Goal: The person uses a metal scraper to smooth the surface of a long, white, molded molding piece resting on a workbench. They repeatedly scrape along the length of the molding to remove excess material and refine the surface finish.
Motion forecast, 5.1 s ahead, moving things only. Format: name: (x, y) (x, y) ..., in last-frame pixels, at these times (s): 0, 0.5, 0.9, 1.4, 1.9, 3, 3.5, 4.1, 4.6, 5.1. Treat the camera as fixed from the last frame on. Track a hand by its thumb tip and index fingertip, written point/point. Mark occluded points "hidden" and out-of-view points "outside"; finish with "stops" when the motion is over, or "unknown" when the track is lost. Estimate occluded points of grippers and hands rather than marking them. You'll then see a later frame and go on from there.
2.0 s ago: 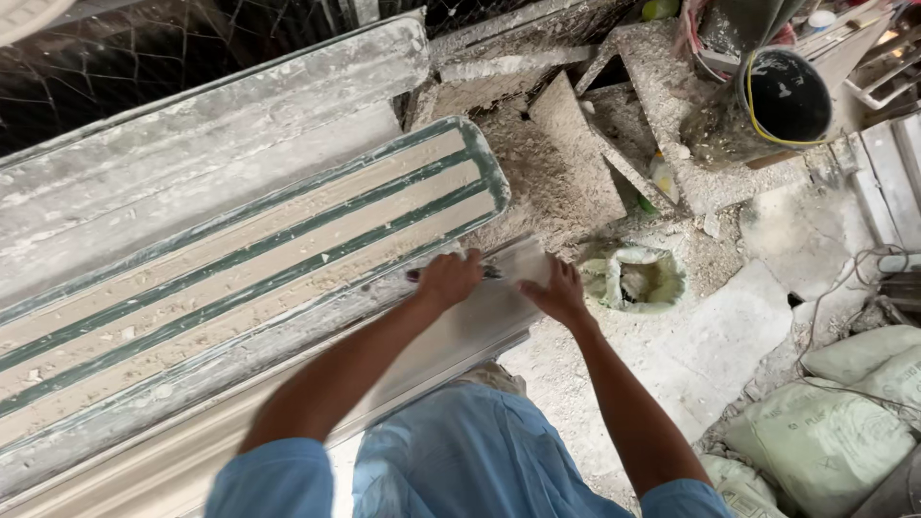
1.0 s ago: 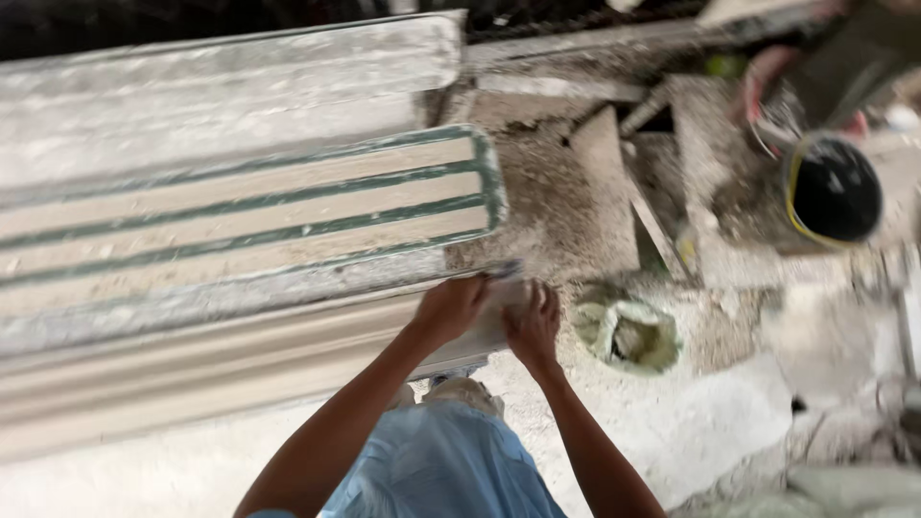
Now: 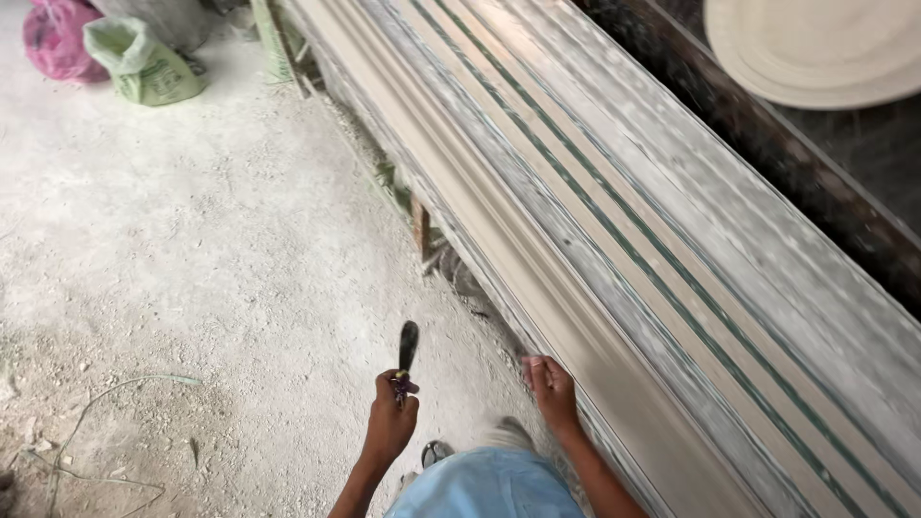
metal scraper with purple handle: (404, 366) (370, 288) (334, 179) (311, 34) (322, 43) (319, 51) (299, 21) (285, 10) (276, 25) (299, 40)
left hand: (411, 394)/(399, 371) (373, 306)/(364, 289) (340, 196)/(330, 178) (330, 58)/(309, 36) (338, 58)/(321, 41) (327, 74)/(322, 63) (310, 46)/(301, 31) (294, 36)/(290, 23) (273, 26)/(273, 28) (275, 40)/(289, 43)
right hand: (532, 357)/(520, 359) (422, 227)/(418, 243) (380, 145)/(379, 144) (362, 85)/(366, 73) (364, 93)/(367, 73) (356, 89)/(363, 72) (354, 85)/(360, 69) (357, 91)/(362, 75) (349, 85)/(355, 68) (356, 97)/(368, 81)

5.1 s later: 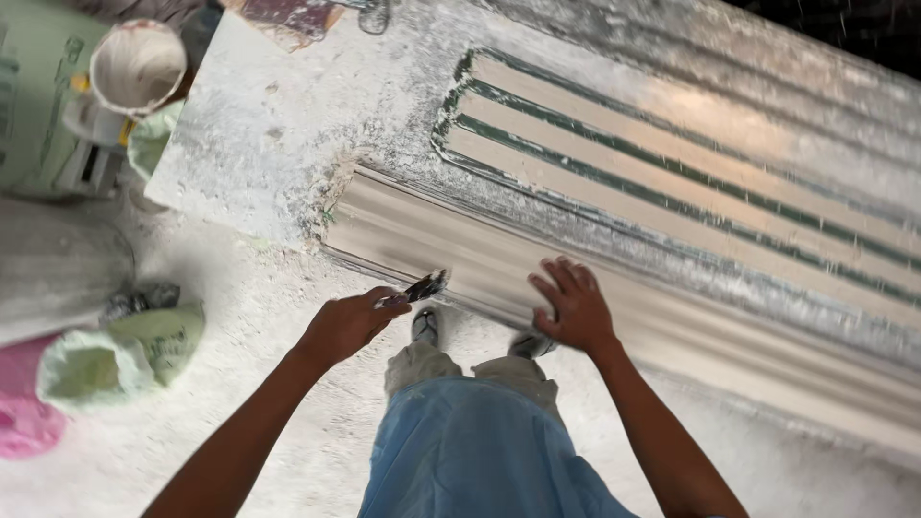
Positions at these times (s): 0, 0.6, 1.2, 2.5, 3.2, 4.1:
metal scraper with purple handle: (413, 292) (395, 270) (460, 296) (631, 355) (640, 357) (700, 391)
left hand: (390, 320)/(407, 308) (373, 290)/(381, 276) (435, 310)/(451, 302) (600, 367)/(611, 361) (611, 378)/(628, 369) (685, 408)/(676, 400)
right hand: (539, 309)/(534, 278) (623, 367)/(656, 351) (623, 368)/(661, 353) (669, 398)/(676, 376) (748, 419)/(781, 401) (739, 431)/(776, 410)

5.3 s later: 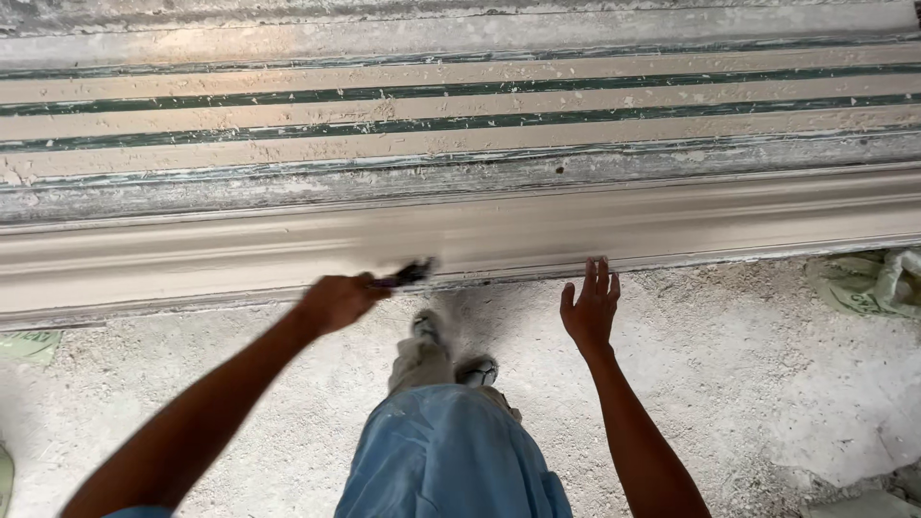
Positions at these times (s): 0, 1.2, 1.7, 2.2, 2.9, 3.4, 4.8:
metal scraper with purple handle: (399, 278) (495, 283) (515, 272) (555, 274) (617, 269) (644, 266) (724, 268)
left hand: (377, 299)/(394, 290) (469, 309)/(489, 296) (491, 291)/(505, 282) (543, 294)/(554, 285) (598, 292)/(606, 283) (622, 289)/(634, 278) (706, 292)/(711, 282)
right hand: (567, 280)/(592, 251) (606, 294)/(635, 264) (682, 274)/(714, 248) (694, 283)/(714, 255) (703, 278)/(730, 250) (705, 280)/(729, 248) (813, 267)/(842, 243)

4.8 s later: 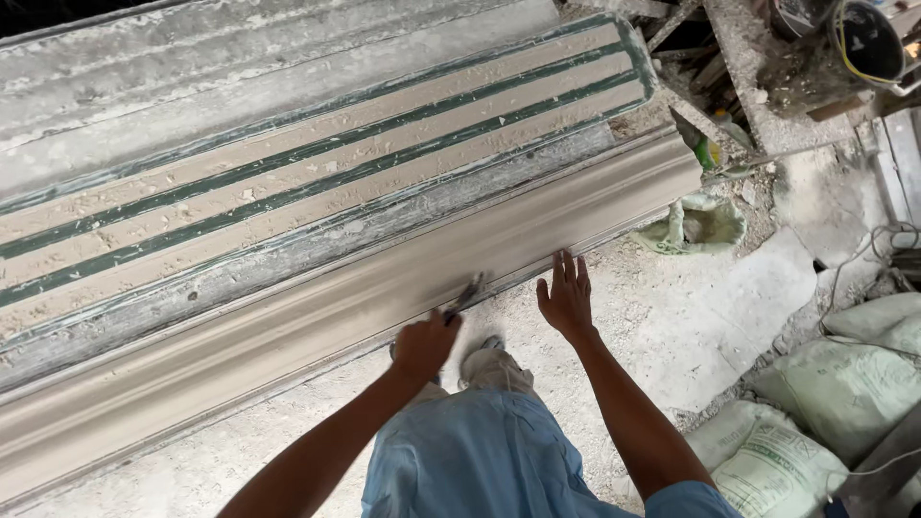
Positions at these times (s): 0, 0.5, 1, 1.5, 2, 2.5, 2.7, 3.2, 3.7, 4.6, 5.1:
metal scraper with purple handle: (459, 302) (458, 297) (455, 295) (518, 268) (529, 264) (542, 259) (583, 242) (619, 227) (628, 223) (668, 206) (654, 231)
left hand: (445, 333)/(451, 320) (440, 329)/(453, 314) (455, 316)/(466, 303) (495, 303)/(500, 290) (517, 293)/(524, 281) (546, 281)/(553, 269) (570, 272)/(574, 259) (617, 249)/(601, 248) (639, 238)/(624, 242) (659, 231)/(648, 235) (647, 255)/(652, 247)
right hand: (537, 277)/(556, 245) (547, 272)/(559, 245) (591, 254)/(597, 229) (627, 220)/(660, 192) (628, 221)/(666, 186) (633, 219)/(672, 182) (635, 222)/(670, 185) (661, 217)/(671, 184) (672, 216)/(677, 180) (675, 210)/(675, 187) (662, 244)/(652, 248)

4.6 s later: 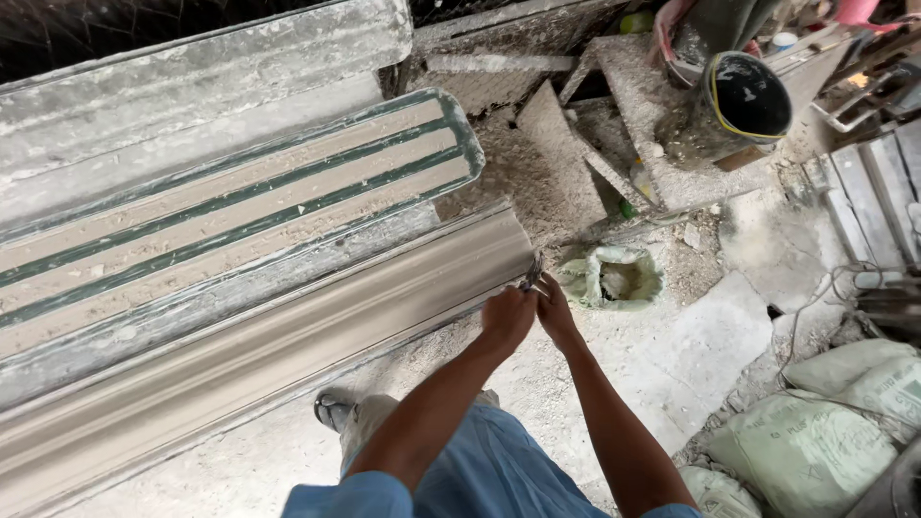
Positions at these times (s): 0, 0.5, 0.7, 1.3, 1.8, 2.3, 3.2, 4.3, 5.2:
metal scraper with purple handle: (530, 279) (505, 310) (396, 372) outside outside outside outside outside outside
left hand: (519, 306)/(512, 310) (496, 337)/(505, 326) (389, 403)/(378, 368) outside outside outside outside outside outside
right hand: (534, 284)/(539, 258) (527, 319)/(523, 321) (464, 356)/(469, 354) (174, 488)/(179, 483) outside outside outside outside outside

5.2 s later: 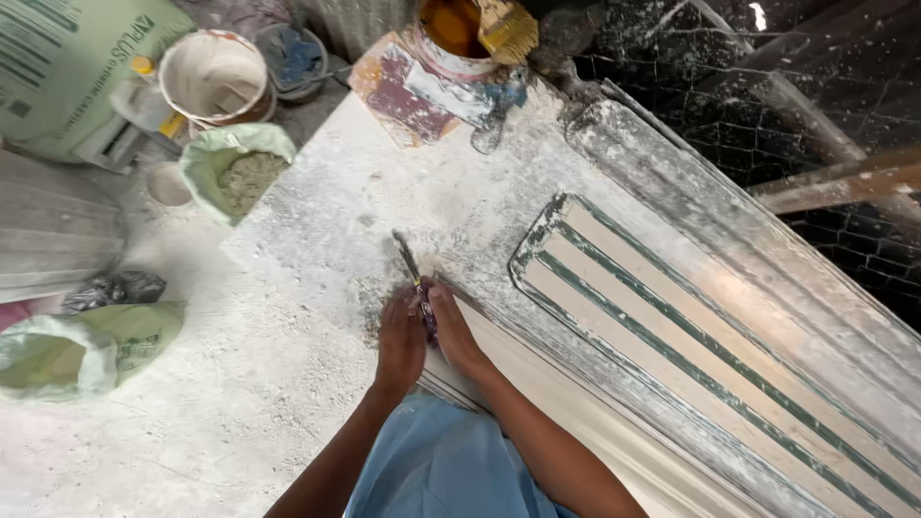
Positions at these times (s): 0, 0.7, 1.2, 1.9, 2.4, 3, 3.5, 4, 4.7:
metal scraper with purple handle: (419, 286) (310, 220) (284, 205) (434, 277) (496, 321) (509, 342) (561, 388) (541, 379) (575, 387)
left hand: (412, 307)/(411, 286) (306, 222)/(336, 242) (303, 224)/(282, 221) (409, 279)/(416, 262) (475, 325)/(488, 307) (482, 332)/(509, 334) (537, 383)/(545, 378) (521, 377)/(528, 370) (558, 389)/(559, 375)
right hand: (432, 291)/(421, 281) (521, 340)/(510, 327) (538, 377)/(548, 356) (565, 402)/(570, 387) (604, 445)/(632, 438) (635, 453)/(659, 458) (636, 468)/(659, 462) (631, 473)/(653, 464) (628, 467)/(655, 461)

